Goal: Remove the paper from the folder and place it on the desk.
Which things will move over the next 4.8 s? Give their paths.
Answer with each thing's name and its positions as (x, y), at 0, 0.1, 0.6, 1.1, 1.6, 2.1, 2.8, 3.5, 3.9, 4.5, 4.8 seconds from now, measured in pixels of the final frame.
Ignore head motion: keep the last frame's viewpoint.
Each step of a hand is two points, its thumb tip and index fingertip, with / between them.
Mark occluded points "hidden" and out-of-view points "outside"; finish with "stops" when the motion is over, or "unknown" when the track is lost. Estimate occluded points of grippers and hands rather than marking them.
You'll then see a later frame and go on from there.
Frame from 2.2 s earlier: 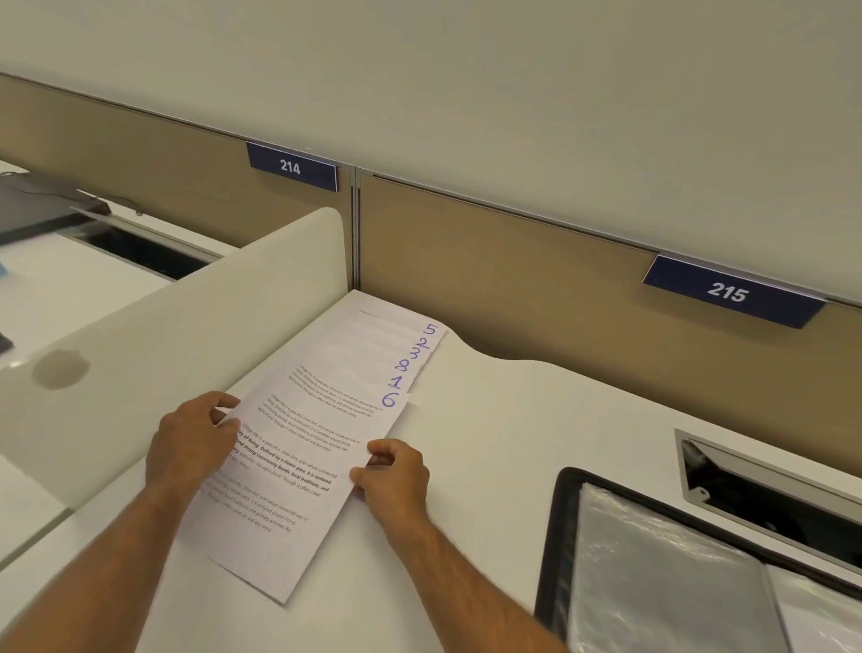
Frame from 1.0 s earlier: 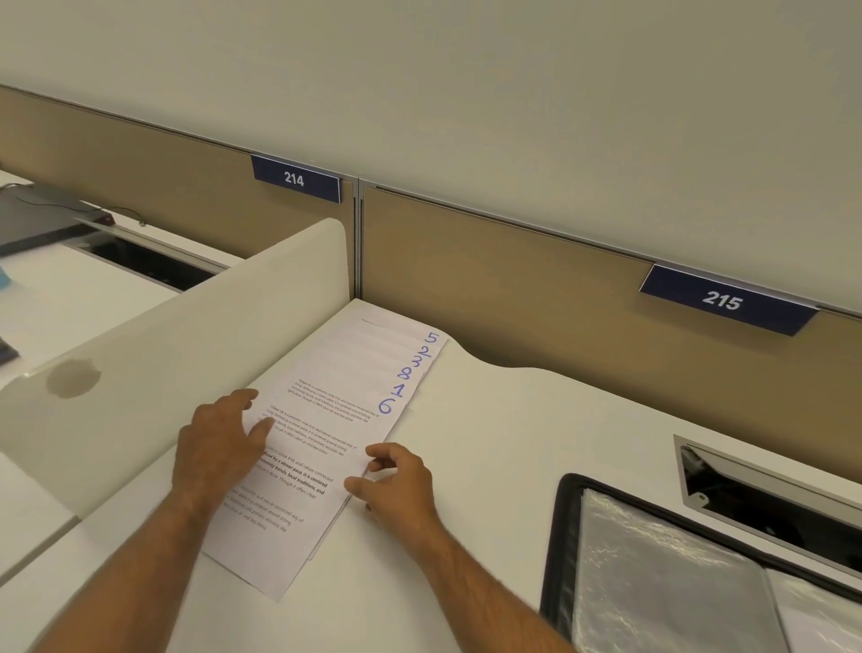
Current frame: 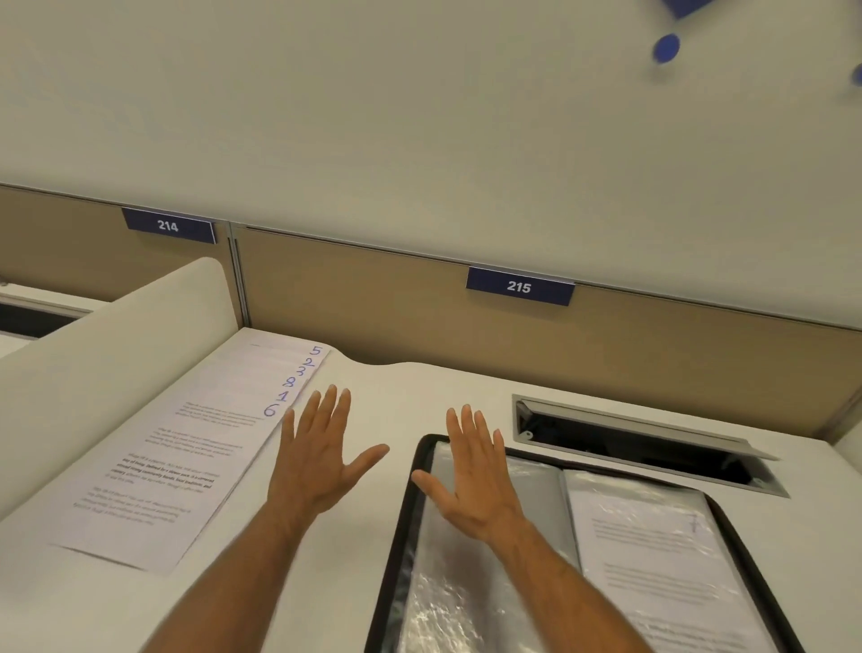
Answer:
clear plastic sleeve: (660, 575) (660, 575) (660, 575) (660, 575) (649, 617) (659, 614) (607, 559) (487, 562) (481, 574) (486, 574) (481, 556)
left hand: (381, 443)/(344, 390) (419, 461)/(381, 401) (520, 521)/(478, 458) (541, 578)/(486, 496) (539, 581)/(487, 503) (538, 578)/(486, 503) (623, 469)/(605, 476) (499, 471)/(498, 457) (450, 498)/(440, 477) (463, 513)/(456, 470) (574, 517)/(560, 480)
right hand: (418, 471)/(452, 407) (459, 486)/(492, 423) (586, 545)/(614, 485) (695, 597)/(706, 562) (737, 590)/(754, 568) (744, 589)/(749, 592) (640, 488)/(633, 490) (649, 497)/(639, 514) (657, 565)/(678, 529) (669, 567)/(681, 546) (662, 532)/(672, 518)

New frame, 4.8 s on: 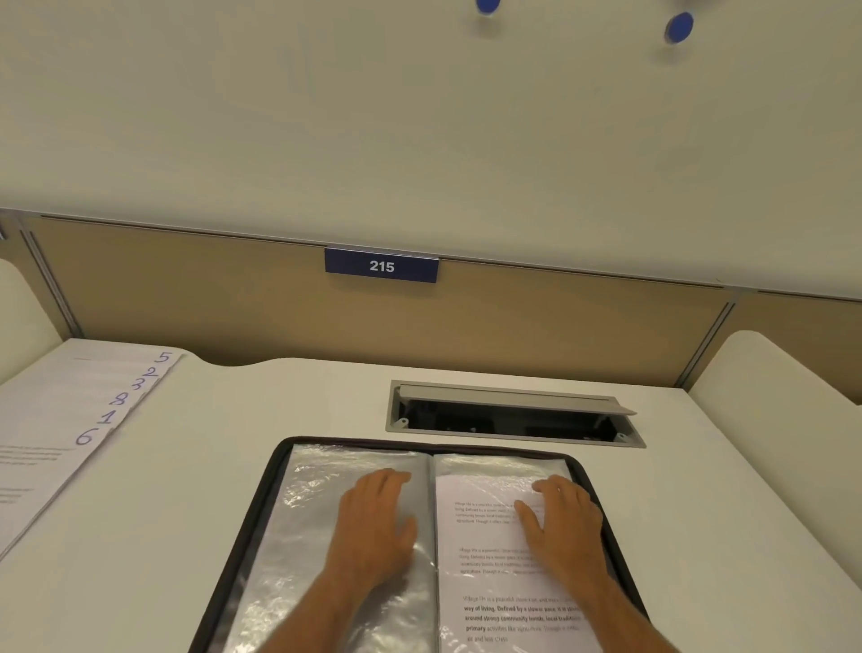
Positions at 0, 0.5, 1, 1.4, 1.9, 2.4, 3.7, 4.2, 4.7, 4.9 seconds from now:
printed sheet numbered 7: (517, 592) (517, 592) (517, 592) (517, 592) (517, 592) (522, 580) (510, 440) (493, 355) (423, 360) (373, 396)
left hand: (419, 508)/(411, 469) (472, 551)/(430, 518) (470, 548)/(428, 511) (469, 546)/(428, 508) (470, 544)/(428, 508) (470, 541)/(428, 505) (478, 552)/(427, 507) (477, 538)/(432, 481) (385, 413)/(320, 365) (329, 404)/(303, 378)
right hand: (516, 504)/(529, 487) (508, 475)/(508, 440) (505, 468)/(500, 447) (507, 482)/(504, 467) (507, 488)/(502, 482) (491, 465)/(503, 480) (523, 352)/(509, 348) (536, 287)/(522, 275) (470, 308)/(453, 267) (427, 315)/(408, 272)

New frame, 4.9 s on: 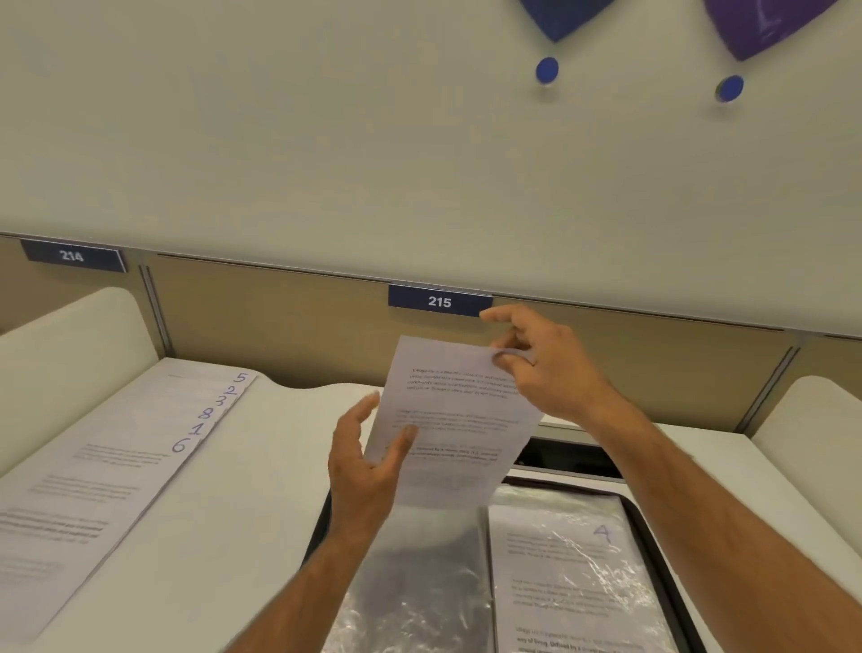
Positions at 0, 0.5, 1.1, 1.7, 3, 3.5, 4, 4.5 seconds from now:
printed sheet numbered 7: (448, 423) (318, 441) (70, 516) (41, 556) (69, 531) stops
left hand: (404, 429)/(381, 404) (245, 414)/(251, 424) (4, 457)/(1, 447) outside (83, 455)/(47, 448) (212, 449)/(180, 402) (383, 514)/(347, 440) (472, 587)/(430, 508)
right hand: (495, 352)/(480, 313) (380, 437)/(400, 406) (144, 517)/(152, 498) (90, 548)/(106, 532) (107, 498)/(139, 481) (210, 497)/(269, 425) (402, 535)/(448, 469) (563, 599)/(587, 539)

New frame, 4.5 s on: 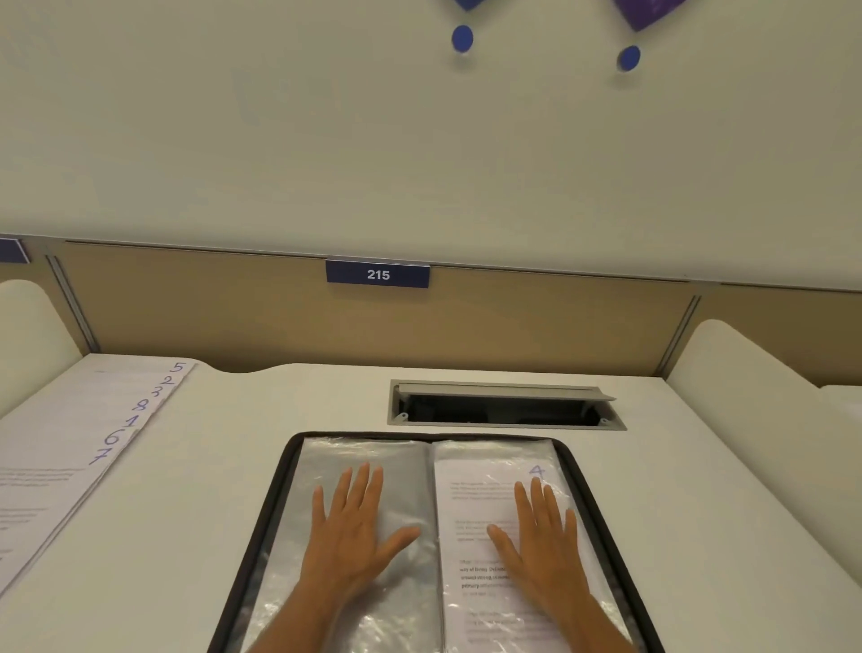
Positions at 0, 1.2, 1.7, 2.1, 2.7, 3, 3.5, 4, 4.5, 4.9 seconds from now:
clear plastic sleeve: (521, 559) (519, 549) (525, 531) (445, 513) (346, 551) (352, 551) (352, 534) stops
left hand: (417, 528)/(378, 466) (412, 565)/(380, 533) (435, 502)/(407, 475) (456, 423)/(446, 427) (317, 464)/(313, 459) (305, 490)/(295, 476) (378, 469)/(361, 432) (459, 513)/(421, 482) (458, 510)/(421, 475) (458, 510)/(421, 475)
right hand: (497, 526)/(521, 476) (579, 513)/(567, 508) (535, 473)/(533, 470) (456, 438)/(435, 444) (481, 506)/(498, 479) (487, 523)/(513, 483) (505, 476)/(513, 472) (496, 460)/(490, 426) (495, 452)/(491, 434) (489, 457)/(488, 453)

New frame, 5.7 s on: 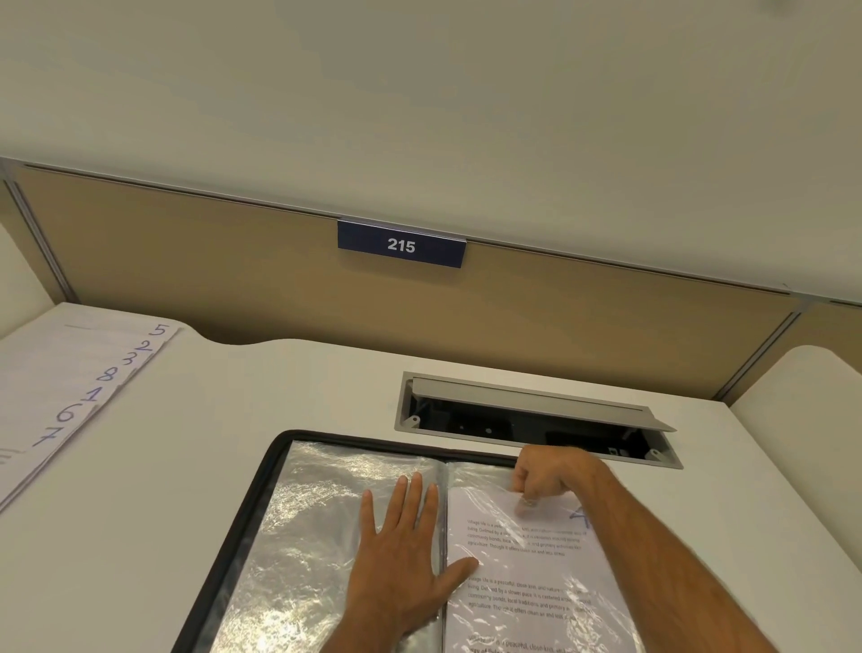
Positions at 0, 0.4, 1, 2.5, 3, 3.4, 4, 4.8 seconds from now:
printed sheet numbered 4: (536, 614) (527, 552) (529, 408) (319, 419) (69, 488) outside outside outside
left hand: (476, 562)/(430, 502) (486, 580)/(428, 506) (489, 582)/(428, 518) (201, 412)/(209, 425) outside outside outside outside
right hand: (520, 502)/(517, 500) (517, 430)/(511, 436) (554, 337)/(546, 329) (395, 411)/(428, 367) (183, 480)/(182, 452) (7, 540)/(9, 512) outside outside

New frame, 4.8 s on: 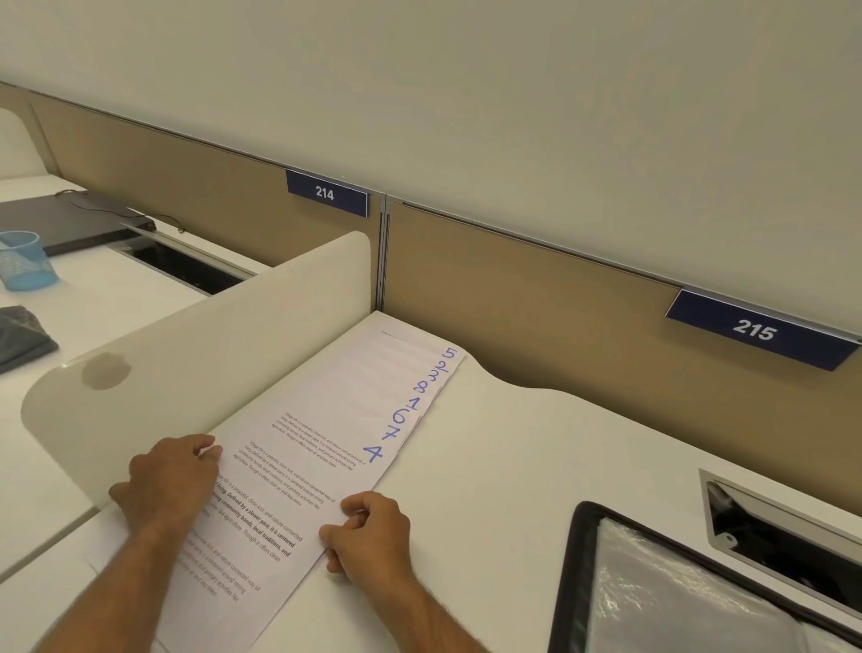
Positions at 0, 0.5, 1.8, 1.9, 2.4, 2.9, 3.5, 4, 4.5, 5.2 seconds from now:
printed sheet numbered 4: (259, 518) (410, 574) stops
clear plastic sleeve: (832, 642) (832, 642) (832, 642) (832, 642) (832, 642) outside outside outside outside (575, 651)
left hand: (210, 447)/(206, 441) (323, 441)/(286, 428) outside outside outside outside outside outside outside (706, 614)/(703, 579)
right hand: (329, 537)/(343, 511) (390, 499)/(407, 486) outside outside outside outside outside outside outside outside

